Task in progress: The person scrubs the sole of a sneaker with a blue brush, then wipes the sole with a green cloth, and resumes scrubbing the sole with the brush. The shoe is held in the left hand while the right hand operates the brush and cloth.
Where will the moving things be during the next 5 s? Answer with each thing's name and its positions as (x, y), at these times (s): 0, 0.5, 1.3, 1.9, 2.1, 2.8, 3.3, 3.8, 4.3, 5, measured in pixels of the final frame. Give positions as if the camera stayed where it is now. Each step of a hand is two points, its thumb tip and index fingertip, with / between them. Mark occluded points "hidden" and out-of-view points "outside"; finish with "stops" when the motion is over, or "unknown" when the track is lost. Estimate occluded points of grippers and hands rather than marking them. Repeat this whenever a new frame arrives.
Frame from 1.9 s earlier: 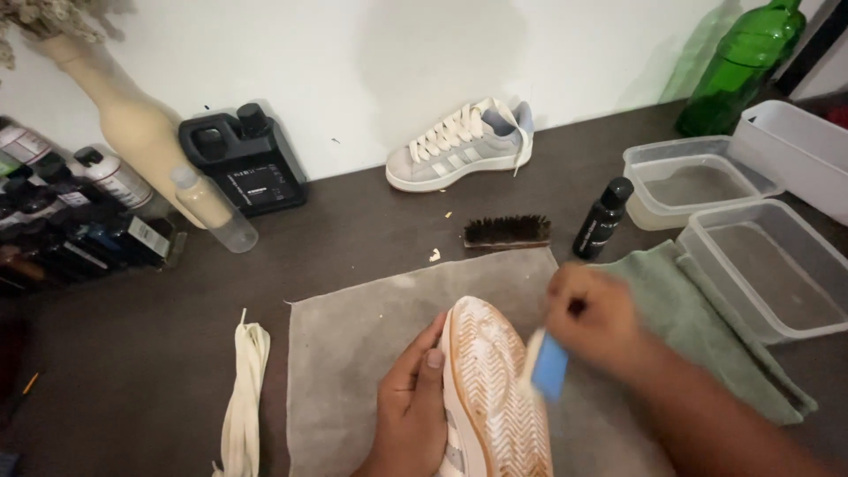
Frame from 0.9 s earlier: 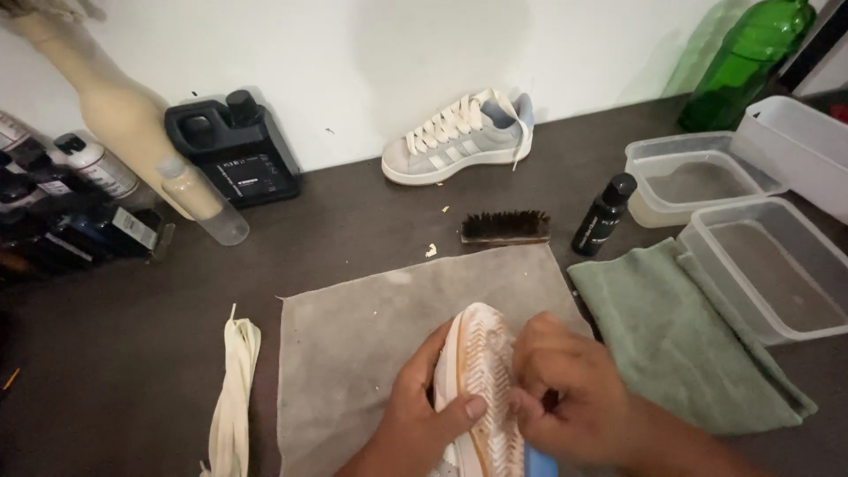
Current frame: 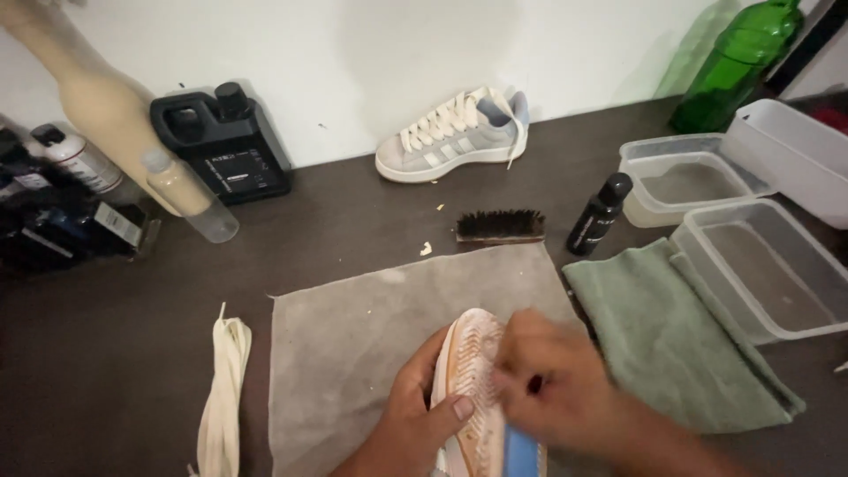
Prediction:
unlaced grey sneaker with gum sole: (474, 408) (478, 412) (485, 430) (486, 433) (485, 435) (451, 433) (435, 463) (468, 472) (484, 439) (455, 454)
blue scrub brush with red handle: (521, 450) (516, 404) (476, 298) (493, 309) stops
green cloth: (673, 339) (673, 339) (673, 339) (665, 315) (661, 320) (522, 430) (411, 394) (447, 367) (496, 296) (434, 381)
left hand: (472, 399)/(475, 323) (476, 393)/(470, 323) (458, 393)/(466, 328) (460, 386)/(471, 331) (459, 388)/(471, 334) (454, 389)/(470, 334) (436, 407)/(457, 331) (481, 460)/(473, 345) (458, 465)/(470, 330) (429, 342)/(451, 315)
right hand: (490, 376)/(523, 392) (523, 330)/(535, 349) (504, 331)/(506, 323) (610, 338)/(633, 331) (647, 325)/(656, 331) outside/(549, 433) (435, 422)/(408, 338) (444, 318)/(453, 332) (494, 211)/(496, 224) (463, 408)/(425, 373)

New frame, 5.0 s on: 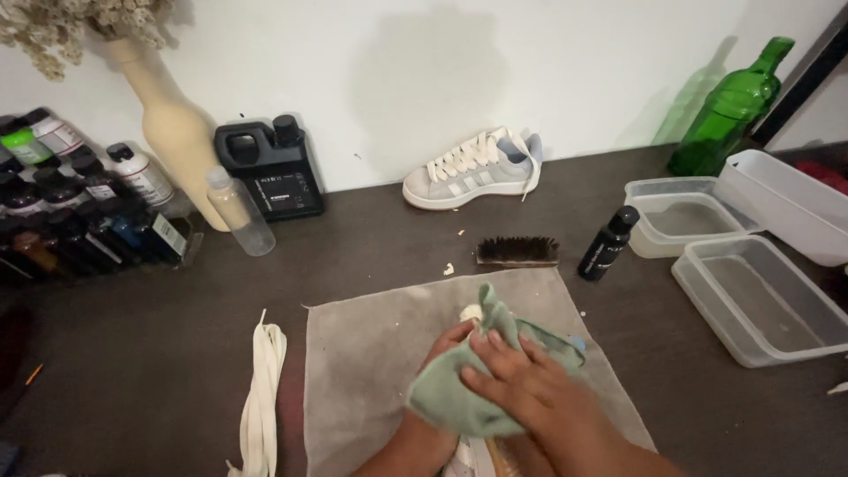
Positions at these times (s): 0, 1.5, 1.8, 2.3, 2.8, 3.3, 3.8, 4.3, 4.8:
unlaced grey sneaker with gum sole: (485, 456) (499, 402) (495, 424) (497, 454) (486, 414) (495, 400) (485, 395) (494, 400) (497, 393)
blue scrub brush with red handle: (472, 314) (472, 314) (472, 314) (472, 314) (472, 314) (472, 314) (472, 314) (514, 320) (523, 418)
green cloth: (480, 374) (517, 440) (589, 435) (480, 363) (555, 459) (623, 323) (674, 362) stops
left hand: (462, 350)/(479, 328) (465, 356)/(491, 347) (462, 353)/(493, 342) (464, 362)/(489, 356) (456, 352)/(490, 347) (449, 346)/(468, 372) (438, 346)/(466, 357) (449, 350)/(482, 367) (462, 351)/(490, 332)
right hand: (497, 408)/(465, 373) outside/(504, 474) (618, 403)/(606, 385) (485, 369)/(466, 334) outside/(573, 449) (636, 356)/(642, 313) (599, 344)/(603, 312) (544, 332)/(542, 323) (513, 371)/(549, 374)

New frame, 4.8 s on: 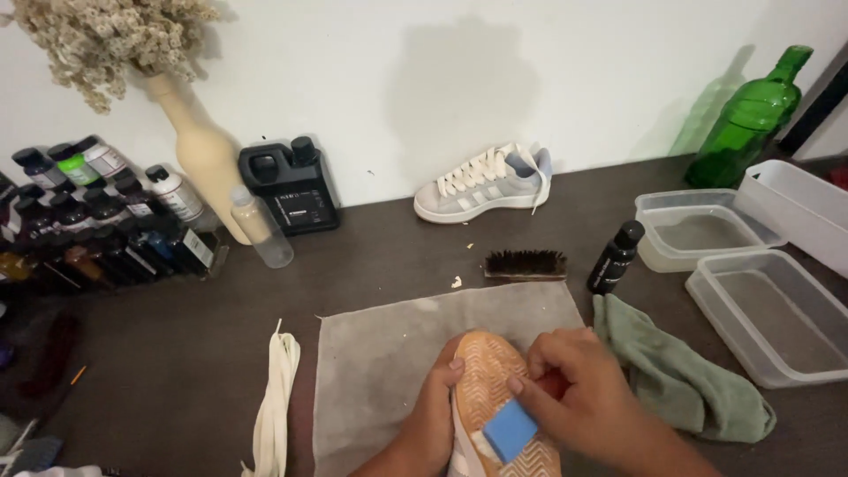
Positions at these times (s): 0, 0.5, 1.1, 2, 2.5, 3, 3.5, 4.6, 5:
unlaced grey sneaker with gum sole: (496, 403) (488, 396) (512, 405) (491, 385) (490, 388) (496, 376) (505, 380) (490, 384) (491, 372)
blue scrub brush with red handle: (513, 427) (510, 399) (529, 369) (514, 397) (515, 398) (524, 394) (534, 391) (510, 396) (508, 391)
left hand: (462, 361)/(491, 343) (471, 367)/(495, 345) (487, 366)/(505, 340) (482, 372)/(495, 332) (473, 366)/(492, 345) (489, 363)/(509, 350) (490, 360)/(510, 346) (483, 368)/(505, 351) (483, 364)/(507, 357)
right hand: (511, 382)/(546, 386) (518, 348)/(526, 349) (542, 323)/(545, 327) (527, 333)/(535, 349) (514, 351)/(529, 369) (513, 378)/(538, 382) (526, 341)/(532, 351) (504, 343)/(519, 360) (508, 337)/(526, 356)

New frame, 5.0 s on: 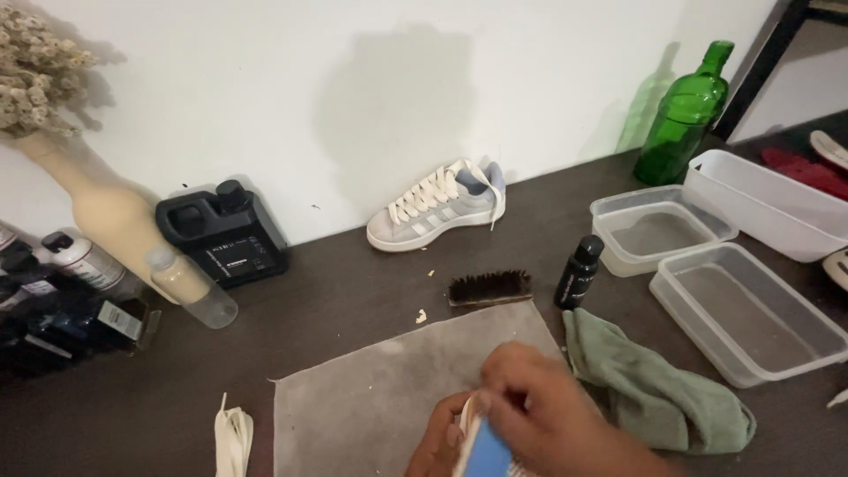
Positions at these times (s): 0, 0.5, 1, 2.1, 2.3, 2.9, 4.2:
unlaced grey sneaker with gum sole: (468, 427) (475, 439) (506, 443) (465, 439) (481, 441) (469, 442) (475, 456)
blue scrub brush with red handle: (488, 450) (502, 447) (519, 386) (517, 409) (516, 415) hidden (529, 440)
left hand: (457, 424)/(483, 402) (453, 423)/(477, 398) (456, 428)/(485, 404) (456, 451)/(469, 398) (458, 452)/(471, 399) (451, 457)/(459, 397) (444, 458)/(455, 402)
right hand: (478, 394)/(501, 410) (490, 390)/(504, 403) (525, 340)/(537, 349) (494, 421)/(508, 440) (524, 354)/(538, 373) (506, 444)/(521, 472) (529, 375)/(543, 386)

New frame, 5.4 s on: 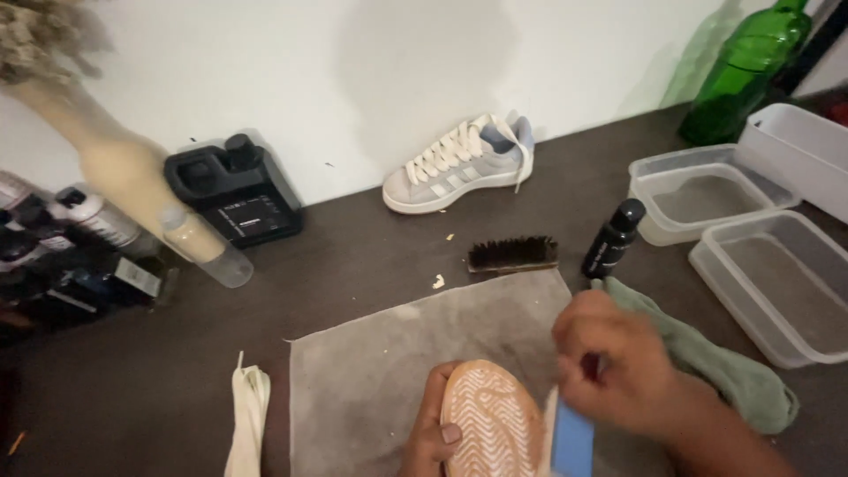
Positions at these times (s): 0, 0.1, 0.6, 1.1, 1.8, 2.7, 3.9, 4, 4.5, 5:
unlaced grey sneaker with gum sole: (493, 427) (482, 424) (479, 431) (488, 431) (480, 426) (485, 429) (482, 432) (496, 434) (490, 434) (468, 429)
blue scrub brush with red handle: (570, 437) (568, 441) (560, 460) outside hidden (525, 475) outside (530, 420) (523, 433) hidden
right hand: (547, 371)/(577, 391) (529, 419)/(544, 445) (540, 473)/outside (546, 432)/(556, 448) (519, 442)/(543, 445) (528, 423)/(536, 438) (530, 409)/(545, 433) (523, 362)/(540, 380) (529, 368)/(545, 383) (499, 416)/(504, 432)

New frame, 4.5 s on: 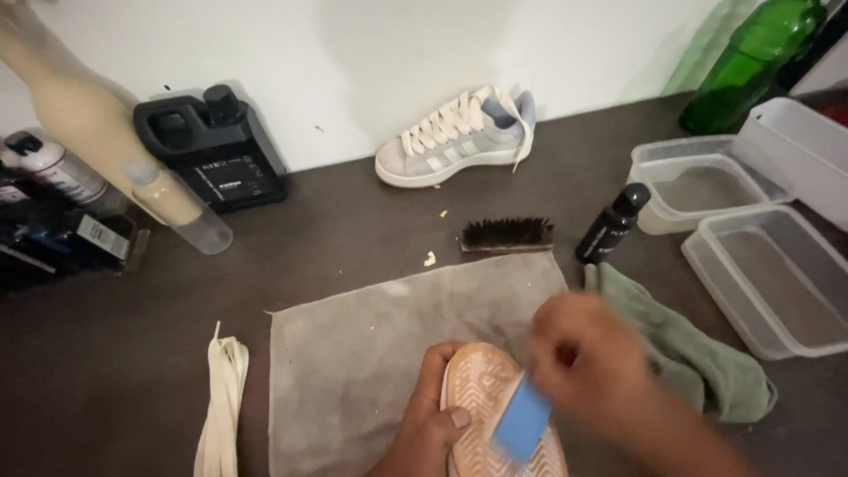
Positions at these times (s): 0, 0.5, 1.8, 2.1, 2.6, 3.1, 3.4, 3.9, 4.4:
unlaced grey sneaker with gum sole: (485, 416) (461, 410) (479, 401) (479, 402) (474, 406) stops
blue scrub brush with red handle: (522, 417) hidden hidden (554, 436) hidden hidden hidden hidden (527, 454)
left hand: (466, 416)/(476, 359) (451, 413)/(458, 354) (447, 391)/(465, 333) (440, 391)/(453, 335) (438, 394)/(452, 337) (435, 391)/(451, 340) (444, 395)/(457, 344) stops
right hand: (531, 352)/(546, 367) (499, 399)/(502, 415) (544, 427)/(546, 439) (559, 386)/(572, 398) (478, 433)/(487, 444) (534, 443)/(531, 455) (537, 446)/(533, 461) (513, 454)/(513, 466) (523, 387)/(538, 401)

